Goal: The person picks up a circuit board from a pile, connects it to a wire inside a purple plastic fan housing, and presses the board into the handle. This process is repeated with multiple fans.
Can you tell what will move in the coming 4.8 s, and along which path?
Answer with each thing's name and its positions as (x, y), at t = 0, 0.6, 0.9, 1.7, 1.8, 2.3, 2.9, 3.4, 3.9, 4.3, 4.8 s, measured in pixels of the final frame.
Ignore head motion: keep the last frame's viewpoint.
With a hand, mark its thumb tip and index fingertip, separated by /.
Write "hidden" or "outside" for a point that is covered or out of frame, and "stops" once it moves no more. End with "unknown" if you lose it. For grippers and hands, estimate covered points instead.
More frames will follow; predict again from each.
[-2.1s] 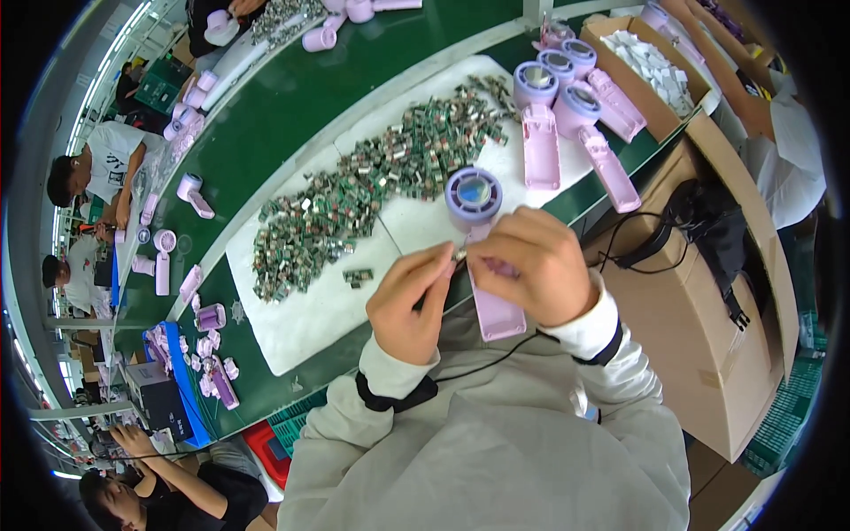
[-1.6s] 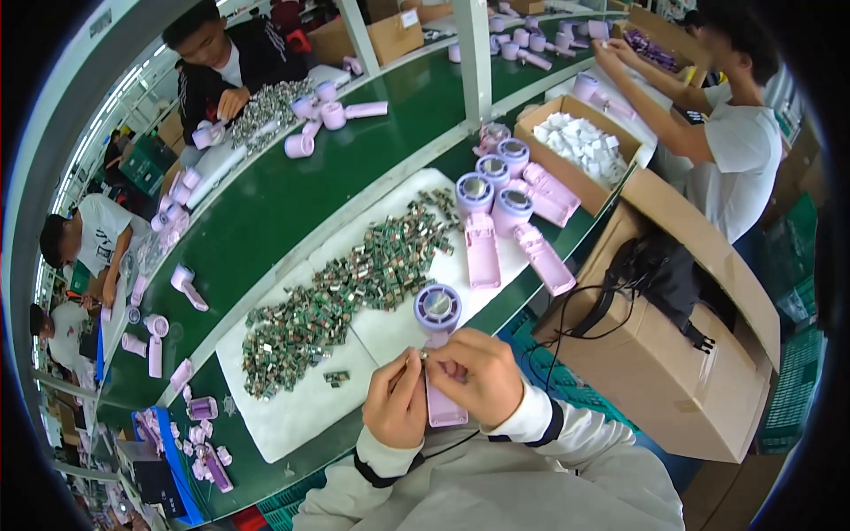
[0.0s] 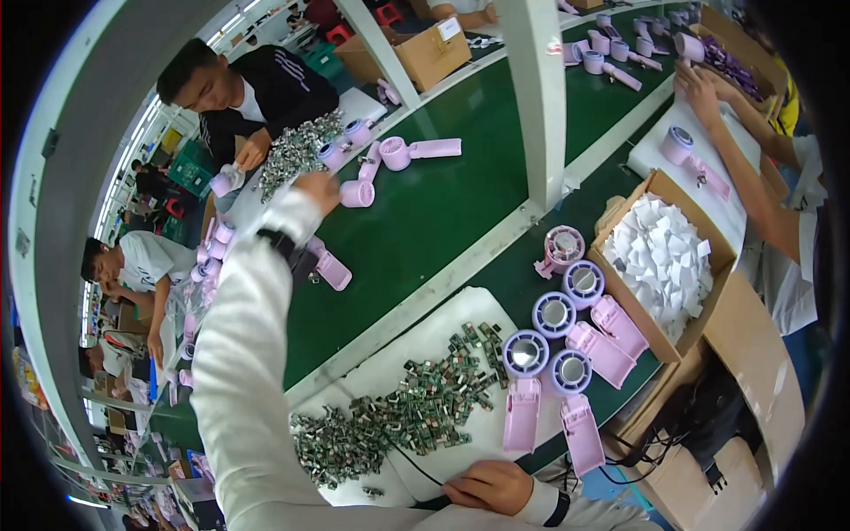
purple fan housing: (414, 150) (386, 144) (317, 457) (431, 480) (421, 479) (416, 486) (416, 481) (414, 478) (412, 488) (414, 492) (419, 493)
small green circuit board: (373, 493) (373, 493) (373, 493) (378, 481) (375, 479) (388, 505) (402, 522) (372, 486) (386, 495) (391, 500) (399, 504)
left hand: (339, 197)/(334, 196) (382, 157)/(384, 123) (284, 474)/(284, 427) (377, 484)/(375, 471) (376, 486)/(375, 473) (380, 500)/(387, 486) (410, 524)/(409, 514) (380, 493)/(372, 476) (391, 501)/(384, 483) (391, 504)/(386, 491) (398, 507)/(397, 498)
right hand: (447, 492)/(447, 484) (444, 478)/(444, 467) outside/(449, 530) (446, 503)/(445, 470) (438, 501)/(438, 468) (430, 498)/(406, 488) (422, 503)/(404, 497) (406, 494)/(403, 487) (407, 498)/(402, 491) (408, 503)/(403, 496) (416, 505)/(407, 499)

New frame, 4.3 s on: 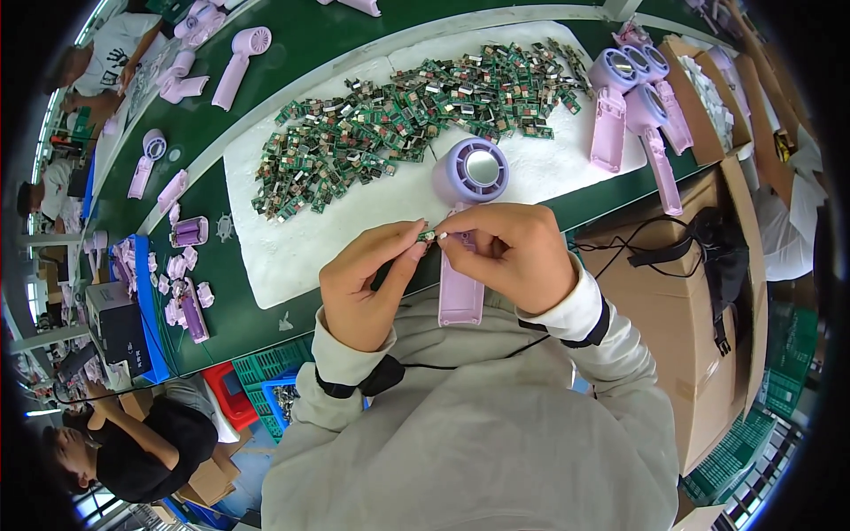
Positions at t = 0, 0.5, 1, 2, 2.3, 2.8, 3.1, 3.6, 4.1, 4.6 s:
purple fan housing: (466, 220) (469, 227) (465, 221) (451, 212) (453, 211) (453, 212) (458, 211) (462, 228) (495, 218) outside
small green circuit board: (426, 236) (433, 248) (439, 241) (428, 230) (426, 227) (427, 231) (431, 232) (418, 255) (387, 257) (415, 107)
left hand: (414, 254)/(417, 223) (420, 265)/(428, 240) (424, 257)/(429, 230) unknown
right hand: (451, 244)/(446, 229) (458, 252)/(450, 236) (459, 251)/(454, 231) (448, 237)/(442, 219) (447, 233)/(445, 217) (458, 237)/(450, 219) (458, 235)/(453, 221) (444, 264)/(447, 250) (445, 250)/(451, 234) (530, 206)/(540, 185)

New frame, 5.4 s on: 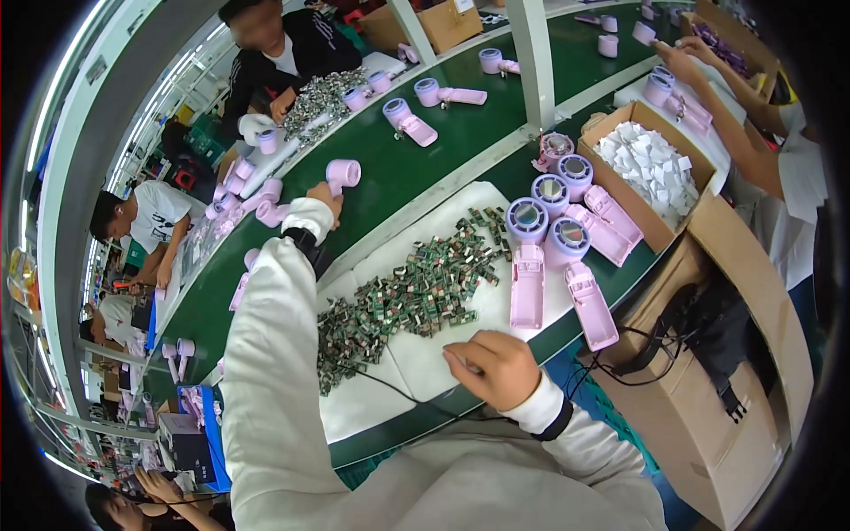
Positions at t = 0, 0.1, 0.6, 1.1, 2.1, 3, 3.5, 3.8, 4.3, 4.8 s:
purple fan housing: (337, 186) (333, 172) (448, 363) (454, 354) (459, 360) (447, 361) (451, 365) (457, 377) (464, 380) (467, 381)
small green circuit board: hidden hidden hidden hidden hidden (361, 336) (372, 379) (398, 384) (401, 403) (417, 396)
left hand: (337, 200)/(321, 190) (330, 195)/(318, 187) (423, 404)/(412, 377) (411, 395)/(401, 384) (357, 348)/(357, 334) (357, 344)/(359, 328) (369, 390)/(370, 368) (383, 395)/(397, 371) (397, 412)/(399, 391) (409, 407)/(410, 383)
right hand: (452, 360)/(451, 352) (453, 359)/(452, 348) (433, 397)/(424, 373) (426, 392)/(415, 371) (426, 395)/(426, 384) (412, 392)/(416, 388) (421, 391)/(422, 384) (424, 401)/(424, 392) (434, 404)/(434, 395) (439, 407)/(438, 397)

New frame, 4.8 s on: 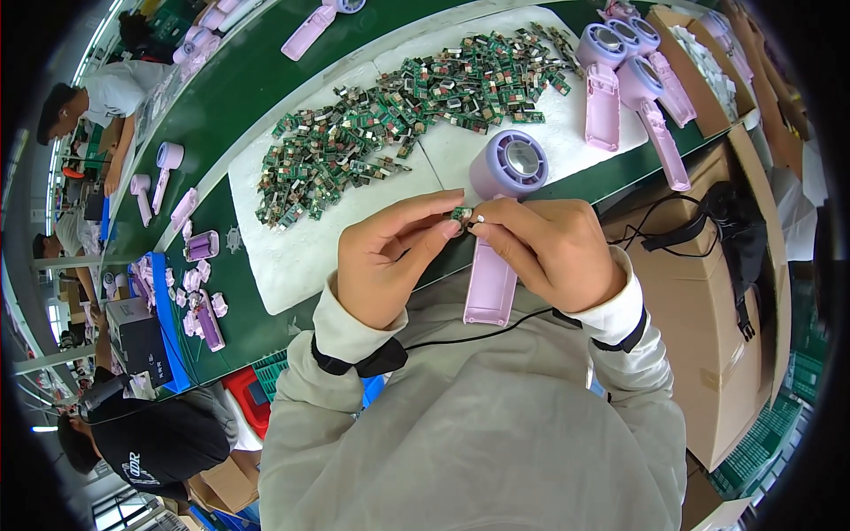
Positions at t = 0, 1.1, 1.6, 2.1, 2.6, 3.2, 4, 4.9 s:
purple fan housing: (501, 218) (511, 225) (520, 239) (511, 222) (511, 214) (505, 211) (490, 221) (321, 21)
small green circuit board: (461, 215) (475, 231) (485, 252) (468, 227) (464, 220) (471, 224) (469, 232) hidden
left hand: (448, 233)/(452, 197) (457, 252)/(470, 221) (467, 268)/(481, 246) (457, 247)/(464, 215) (456, 239)/(460, 209) (457, 240)/(465, 212) (458, 261)/(457, 217) (328, 14)/(331, 18)
right hand: (491, 233)/(491, 218) (494, 243)/(496, 227) (502, 264)/(506, 243) (496, 244)/(491, 222) (498, 243)/(491, 225) (507, 239)/(500, 217) (482, 251)/(485, 235) (508, 190)/(511, 177)

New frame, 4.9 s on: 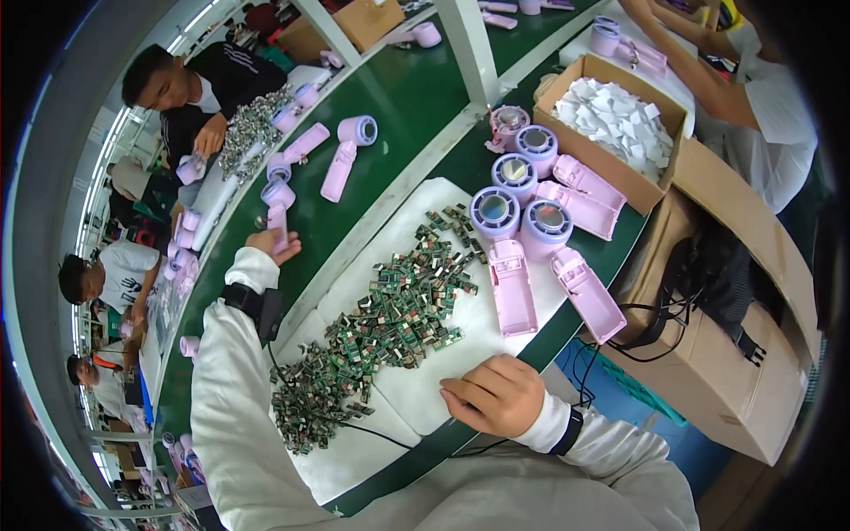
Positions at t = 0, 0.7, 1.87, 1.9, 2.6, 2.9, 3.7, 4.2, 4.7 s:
purple fan housing: (278, 215) (269, 247) stops
purple fan housing: hidden hidden (436, 413) (434, 414) (426, 429) stops
small green circuit board: hidden hidden hidden hidden hidden hidden (290, 422) (291, 432) (348, 443)
left hand: (276, 224)/(280, 224) (300, 188)/(282, 203) (435, 418)/(422, 416) (436, 417)/(422, 414) (429, 425)/(412, 424) (432, 448)/(413, 447) (300, 415)/(289, 405) (298, 424)/(288, 409) (345, 450)/(335, 435)
right hand: (457, 389)/(452, 384) (458, 389)/(457, 383) (444, 413)/(418, 402) (442, 414)/(416, 403) (431, 427)/(425, 416) (429, 426)/(424, 418) (439, 430)/(432, 426) (432, 425)/(424, 420) (434, 422)/(428, 416)

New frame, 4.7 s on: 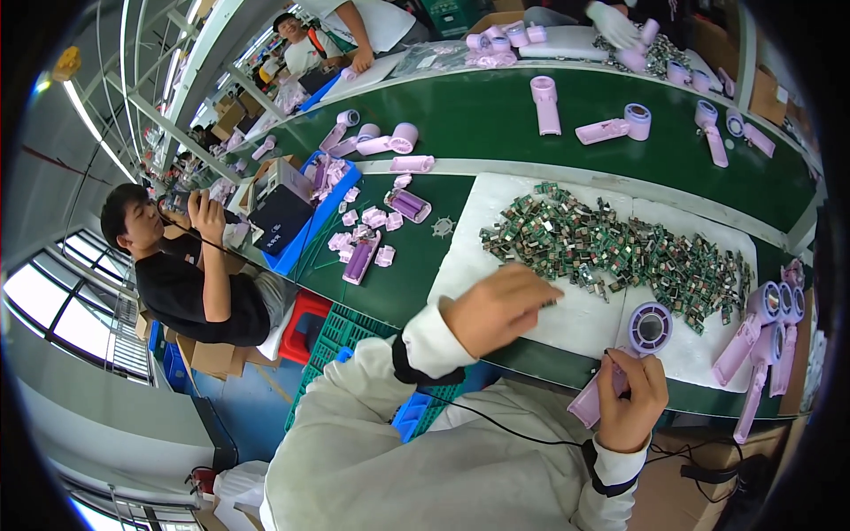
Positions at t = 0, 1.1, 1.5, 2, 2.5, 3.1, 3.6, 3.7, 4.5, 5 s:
purple fan housing: (626, 361) (628, 369) (621, 353) (614, 362) (616, 361) (615, 374) (610, 380) (611, 381) (614, 364) (606, 353)
small green circuit board: (547, 301) (579, 365) (580, 343) (585, 349) (586, 354) (592, 365) (592, 381) (593, 383) (595, 350) (576, 344)
left hand: (530, 302)/(553, 284) (563, 372)/(585, 355) (570, 353)/(586, 331) (569, 354)/(592, 337) (566, 358)/(591, 344) (573, 371)/(599, 353) (573, 385)/(598, 376) (573, 385)/(598, 377) (581, 357)/(600, 342) (565, 349)/(583, 330)
right hand: (610, 363)/(616, 354) (613, 368)/(619, 362) (600, 362)/(609, 352) (594, 370)/(602, 361) (594, 372)/(603, 364) (598, 382)/(607, 373) (596, 393)/(607, 385) (596, 394)/(607, 386) (598, 397)/(596, 381) (587, 369)/(600, 357)

